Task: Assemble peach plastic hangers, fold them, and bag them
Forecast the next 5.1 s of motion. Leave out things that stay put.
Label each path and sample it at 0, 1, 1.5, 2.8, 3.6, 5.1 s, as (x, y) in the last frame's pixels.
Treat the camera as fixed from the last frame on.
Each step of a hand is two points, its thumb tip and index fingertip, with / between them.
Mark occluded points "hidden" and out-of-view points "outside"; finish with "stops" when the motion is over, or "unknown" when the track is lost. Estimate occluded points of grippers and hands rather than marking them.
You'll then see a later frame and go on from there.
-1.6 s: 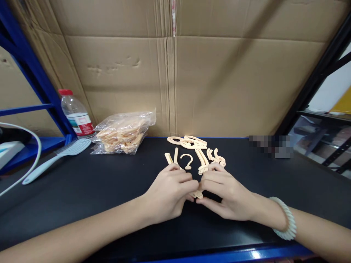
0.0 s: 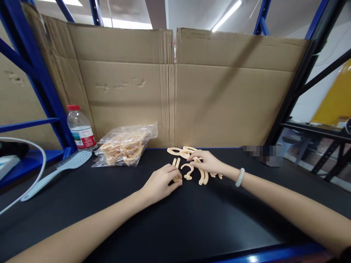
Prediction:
peach folding plastic hanger: (189, 154) (194, 151) (206, 145) (195, 173) (188, 202) (182, 186)
peach hanger end piece: hidden hidden hidden (209, 148) (216, 172) (217, 157)
left hand: (182, 183)/(182, 181) (184, 183)/(189, 185) (182, 174)/(186, 171) (181, 166)/(181, 174) (200, 187)/(198, 199) (191, 172)/(195, 173)
right hand: (192, 163)/(188, 161) (201, 155)/(196, 149) (213, 142)/(209, 137) (210, 163)/(214, 164) (202, 184)/(201, 185) (219, 163)/(213, 155)

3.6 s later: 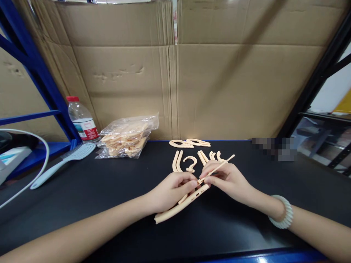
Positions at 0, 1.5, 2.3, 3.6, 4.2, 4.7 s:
peach folding plastic hanger: (184, 202) (174, 184) (184, 182) (188, 175) (180, 171) (180, 171)
peach hanger end piece: (220, 167) (221, 149) (220, 160) hidden hidden hidden
peach plastic hanger arm: hidden hidden (191, 178) (217, 168) (206, 157) (206, 161)
left hand: (201, 182)/(199, 194) (191, 166)/(196, 167) (186, 167)/(191, 157) (185, 159)/(186, 171) (177, 157)/(179, 167) (178, 157)/(180, 167)
right hand: (203, 178)/(202, 180) (223, 156)/(218, 147) (219, 155)/(213, 152) (211, 178)/(209, 188) (208, 170)/(200, 173) (201, 176)/(195, 175)

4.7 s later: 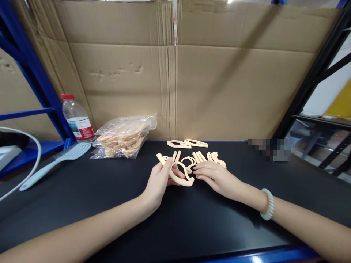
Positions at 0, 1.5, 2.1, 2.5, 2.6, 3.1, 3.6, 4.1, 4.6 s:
peach folding plastic hanger: (178, 172) (188, 172) (185, 181) (178, 194) (178, 196) (168, 195) (163, 182) (179, 178) (181, 178)
peach hanger end piece: hidden hidden (212, 177) (219, 197) (218, 198) (220, 164) (218, 158) (220, 163) hidden
peach plastic hanger hook: hidden hidden hidden hidden hidden (179, 201) (183, 185) (187, 171) (203, 177)
left hand: (176, 157)/(178, 168) (191, 173)/(193, 171) (188, 173)/(191, 167) (192, 182)/(191, 180) (191, 183)/(188, 185) (184, 171)/(181, 179) (179, 154)/(179, 162) (178, 152)/(175, 162) (175, 153)/(172, 155)
right hand: (199, 176)/(192, 176) (204, 185)/(193, 172) (204, 166)/(203, 170) (199, 180)/(200, 192) (198, 181)/(201, 193) (212, 164)/(213, 172) (218, 155)/(211, 158) (214, 165)/(202, 158) (199, 193)/(198, 187)

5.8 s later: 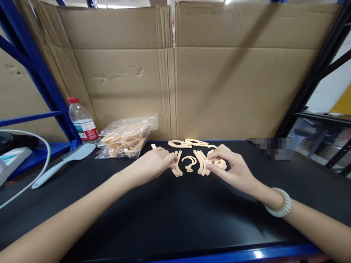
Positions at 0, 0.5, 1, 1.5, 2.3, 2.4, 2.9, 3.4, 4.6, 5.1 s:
peach folding plastic hanger: (196, 142) (196, 142) (194, 142) (200, 140) (196, 178) (196, 182) (190, 171) (188, 166) (179, 198) (180, 210)
peach plastic hanger hook: (213, 153) (209, 163) hidden hidden hidden hidden hidden hidden hidden hidden
peach hanger end piece: hidden hidden hidden hidden hidden hidden hidden (203, 146) (216, 162) (228, 186)
left hand: (177, 166)/(175, 166) (176, 172)/(177, 175) (182, 178)/(183, 179) (183, 182)/(185, 183) (195, 171)/(196, 168) (196, 172)/(197, 179) (185, 161)/(187, 160) (178, 153)/(179, 149) (201, 180)/(198, 191) (203, 186)/(196, 203)
right hand: (207, 165)/(207, 166) (201, 167)/(200, 166) (194, 146)/(193, 145) (207, 140)/(207, 140) (205, 158)/(204, 159) (204, 163)/(204, 163) (204, 168)/(202, 166) (209, 155)/(214, 160) (199, 178)/(199, 179) (207, 179)/(202, 190)

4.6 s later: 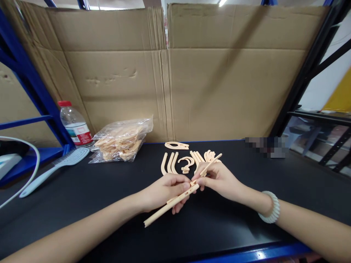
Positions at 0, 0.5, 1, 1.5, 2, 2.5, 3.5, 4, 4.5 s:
peach folding plastic hanger: (173, 203) (174, 216) (173, 186) (177, 188) (180, 176) (178, 176) (183, 180) (182, 180) (180, 185)
peach hanger end piece: (210, 165) (222, 189) (221, 151) (221, 161) stops
peach plastic hanger arm: hidden hidden hidden (184, 191) (201, 176) (213, 150) (204, 164) stops
left hand: (196, 183)/(193, 194) (198, 190)/(191, 207) (182, 166)/(186, 164) (180, 169)/(185, 159) (181, 166)/(183, 167) (178, 165)/(181, 170) (181, 171)/(186, 174) (182, 170)/(186, 173) (184, 169)/(185, 164)
right hand: (194, 181)/(194, 182) (201, 181)/(196, 194) (221, 155)/(220, 155) (193, 199)/(185, 193) (196, 183)/(195, 187) (213, 155)/(208, 152) (209, 168)/(206, 174) (208, 165)/(200, 168) (197, 183)/(187, 174)

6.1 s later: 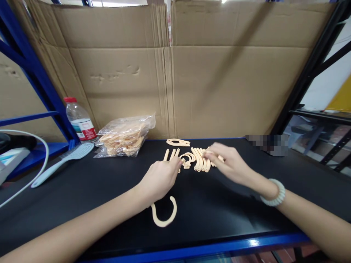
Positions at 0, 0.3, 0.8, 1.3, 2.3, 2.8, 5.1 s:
peach folding plastic hanger: (163, 195) (160, 186) (175, 161) (178, 165) (174, 176) (160, 152) (161, 162)
peach plastic hanger hook: (165, 218) (163, 213) (194, 163) (199, 163) (201, 174) (206, 157) hidden
left hand: (181, 164)/(178, 172) (172, 150)/(171, 159) (162, 146)/(162, 151) (163, 152)/(164, 156) (184, 177)/(186, 182) (164, 159)/(165, 165) (182, 144)/(184, 140)
right hand: (207, 155)/(208, 163) (219, 149)/(214, 152) (215, 149)/(206, 146) (196, 167)/(192, 159) (190, 182)/(197, 183) (199, 160)/(197, 160) unknown

